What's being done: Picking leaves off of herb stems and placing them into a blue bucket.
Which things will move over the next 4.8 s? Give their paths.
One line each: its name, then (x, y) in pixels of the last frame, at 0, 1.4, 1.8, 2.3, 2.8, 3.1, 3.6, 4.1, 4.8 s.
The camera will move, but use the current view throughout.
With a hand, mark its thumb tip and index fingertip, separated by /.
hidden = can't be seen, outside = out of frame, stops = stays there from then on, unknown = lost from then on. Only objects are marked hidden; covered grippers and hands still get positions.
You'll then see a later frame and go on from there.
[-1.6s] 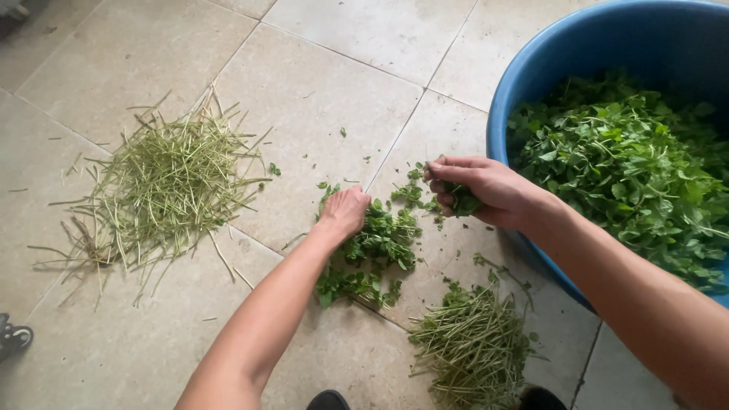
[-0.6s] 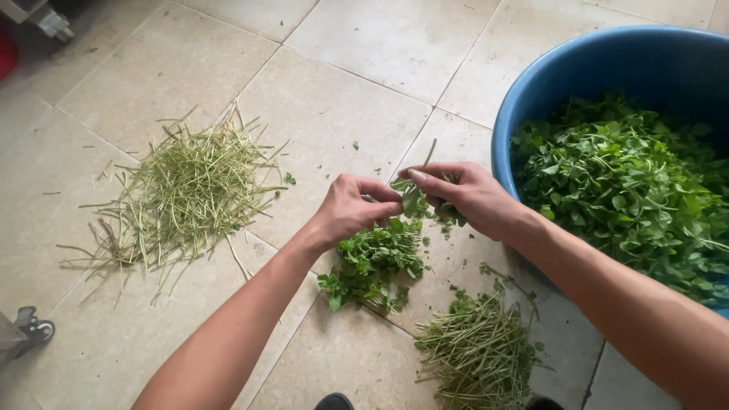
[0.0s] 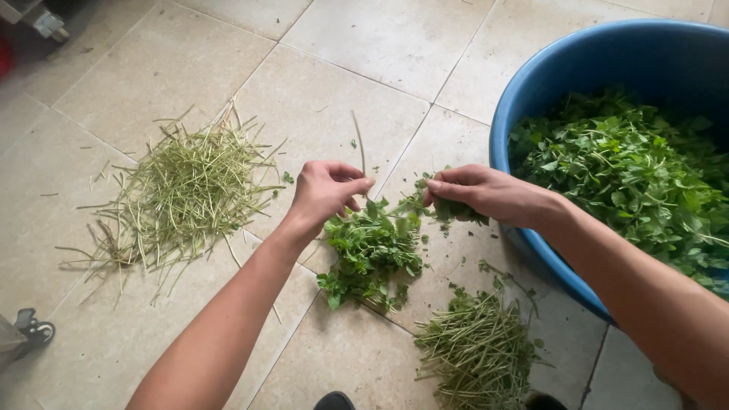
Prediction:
bunch of herb leaves: (458, 210) (428, 203) (447, 171) (425, 182) (423, 183) (426, 192) (449, 148) (430, 169) (472, 183)
long herb sprig: (364, 177) (390, 157) (373, 156) (362, 155) (362, 157) (359, 157) (363, 149) (360, 152) hidden
left hand: (371, 185)/(365, 179) (390, 160)/(391, 151) (378, 153)/(374, 150) (362, 149)/(356, 151) (363, 153)/(357, 156) (358, 149)/(352, 154) (373, 145)/(363, 154) (394, 154)/(385, 159) (350, 195)/(353, 192)
right hand: (429, 188)/(430, 209) (402, 177)/(395, 180) (436, 137)/(430, 148) (414, 176)/(403, 167) (417, 180)/(407, 172) (412, 188)/(407, 185) (436, 147)/(433, 147) (412, 161)/(407, 162) (464, 140)/(454, 147)

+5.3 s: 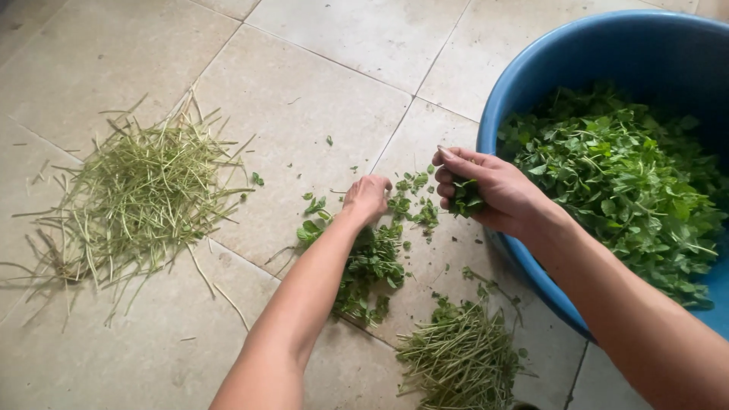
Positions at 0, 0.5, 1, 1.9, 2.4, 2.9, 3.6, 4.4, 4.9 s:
bunch of herb leaves: (466, 196) (443, 197) (421, 201) (451, 203) (454, 206) (463, 194) (503, 176) (450, 239) (450, 241)
small herb sprig: hidden (394, 195) (394, 200) (408, 192) (405, 184) (420, 173) hidden hidden hidden
left hand: (383, 202)/(390, 196) (383, 203)/(386, 194) (385, 202)/(390, 196) (396, 191)/(404, 191) (390, 187)/(404, 184) (417, 182)/(417, 179) (358, 213)/(365, 214) (345, 204)/(353, 202) (327, 238)/(329, 241)
right hand: (445, 150)/(436, 158) (409, 184)/(409, 179) (404, 201)/(404, 199) (418, 177)/(416, 175) (419, 175)/(417, 169) (432, 157)/(433, 154) (486, 133)/(488, 142) (411, 214)/(407, 219) (411, 217)/(409, 222)

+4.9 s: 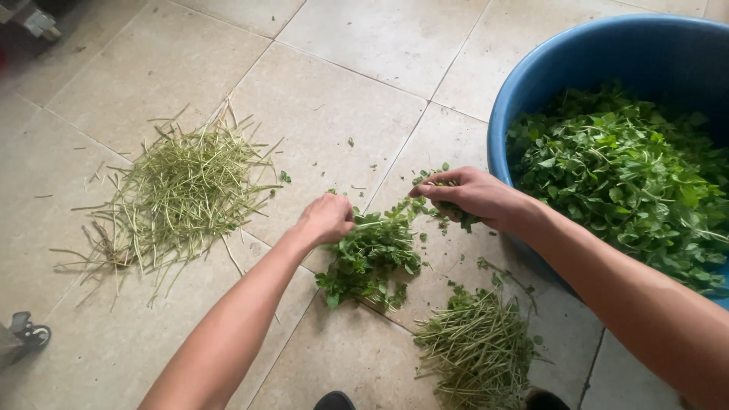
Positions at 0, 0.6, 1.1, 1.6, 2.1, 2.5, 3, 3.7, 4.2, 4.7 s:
bunch of herb leaves: (456, 211) (446, 205) (435, 192) (424, 186) (419, 189) (436, 180) (435, 186) (425, 201) (446, 186) (456, 187)
thin herb sprig: hidden (370, 175) (408, 164) (406, 170) (389, 175) (380, 160) (379, 161) (374, 143) hidden hidden
left hand: (343, 223)/(344, 227) (362, 174)/(368, 175) (391, 184)/(394, 182) (405, 175)/(405, 178) (389, 163)/(390, 166) (377, 168)/(378, 166) (374, 170)/(379, 172) (376, 145)/(375, 150) (293, 167)/(283, 166) (379, 202)/(382, 205)
right hand: (420, 189)/(418, 196) (413, 180)/(405, 182) (388, 180)/(389, 178) (399, 196)/(398, 200) (394, 194)/(401, 203) (410, 158)/(407, 157) (408, 165)/(408, 175) (402, 181)/(401, 190) (441, 149)/(435, 162) (434, 151)/(432, 161)

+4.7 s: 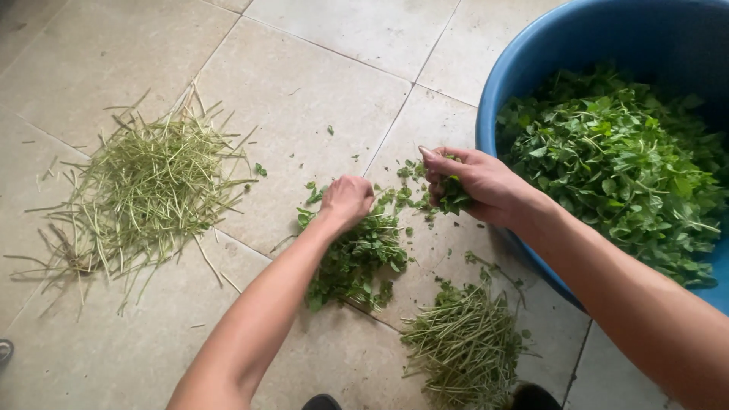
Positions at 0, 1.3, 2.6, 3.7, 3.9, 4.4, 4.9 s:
bunch of herb leaves: (451, 192) (434, 202) (426, 203) (447, 191) (448, 188) (456, 192) (419, 210)
leafy herb sprig: hidden (390, 192) (367, 166) hidden hidden hidden hidden
left hand: (368, 199)/(371, 201) (388, 196)/(391, 185) (342, 145)/(336, 150) (216, 161)/(206, 161) (337, 199)/(341, 193) (373, 190)/(378, 186) (371, 169)/(364, 157)
right hand: (426, 153)/(424, 164) (398, 157)/(390, 162) (400, 183)/(398, 190) (429, 155)/(419, 162) (435, 149)/(426, 160) (433, 154)/(428, 162) (381, 182)/(380, 177)

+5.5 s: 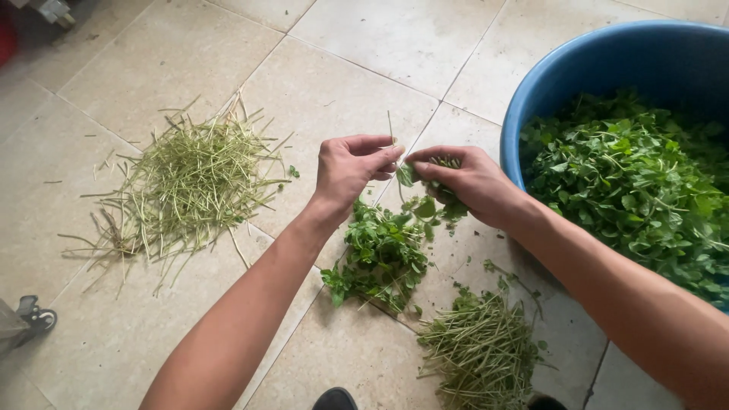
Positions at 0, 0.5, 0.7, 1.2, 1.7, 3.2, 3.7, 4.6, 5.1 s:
bunch of herb leaves: (447, 194) (436, 193) (436, 194) (434, 203) (456, 191) (455, 198) (467, 199) (441, 175) (437, 173)
leafy herb sprig: (400, 171) (404, 169) (400, 166) (391, 155) (259, 123) hidden hidden hidden hidden
leafy herb sprig: hidden hidden hidden hidden hidden (404, 181) (379, 170) (395, 155) (385, 146)
left hand: (403, 150)/(389, 139) (404, 150)/(394, 144) (401, 145)/(391, 140) (387, 132)/(376, 134) (251, 127)/(245, 129) (393, 195)/(398, 190) (379, 173)/(379, 170) (406, 153)/(402, 153) (401, 149)/(393, 147)
right hand: (418, 167)/(412, 158) (406, 169)/(405, 169) (412, 161)/(411, 164) (411, 181)/(411, 185) (446, 158)/(438, 160) (433, 164)/(424, 170) (438, 174)/(436, 187) (428, 167)/(429, 170) (413, 165)/(407, 160)

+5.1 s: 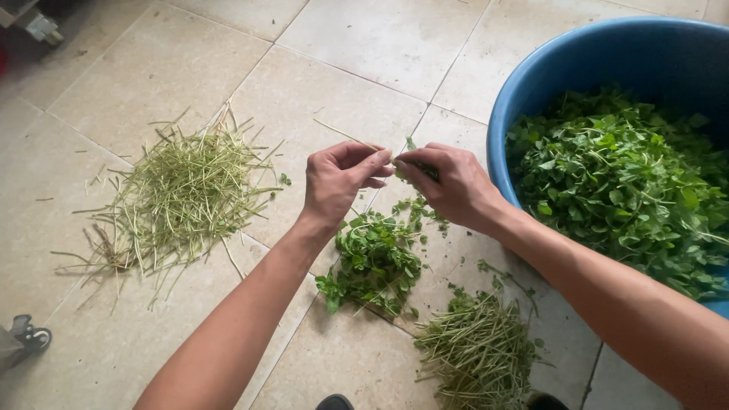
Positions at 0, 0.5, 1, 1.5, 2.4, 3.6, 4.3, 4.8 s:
bunch of herb leaves: (426, 174) (445, 195) (452, 193) (449, 202) (432, 197) (437, 209) (453, 205) (454, 204)
leafy herb sprig: (374, 149) (271, 136) hidden hidden hidden hidden hidden hidden
leafy herb sprig: hidden hidden hidden (372, 187) (396, 196) (356, 160) hidden hidden
left hand: (390, 151)/(382, 150) (285, 141)/(278, 138) (359, 216)/(361, 216) (364, 195)/(368, 191) (388, 202)/(386, 196) (357, 174)/(354, 176) (354, 209)/(363, 206) (349, 215)/(356, 208)
right hand: (402, 168)/(396, 162) (425, 163)/(419, 168) (435, 158)/(429, 166) (419, 176)/(418, 181) (403, 192)/(409, 193) (411, 176)/(408, 189) (428, 175)/(425, 184) (429, 173)/(426, 181)

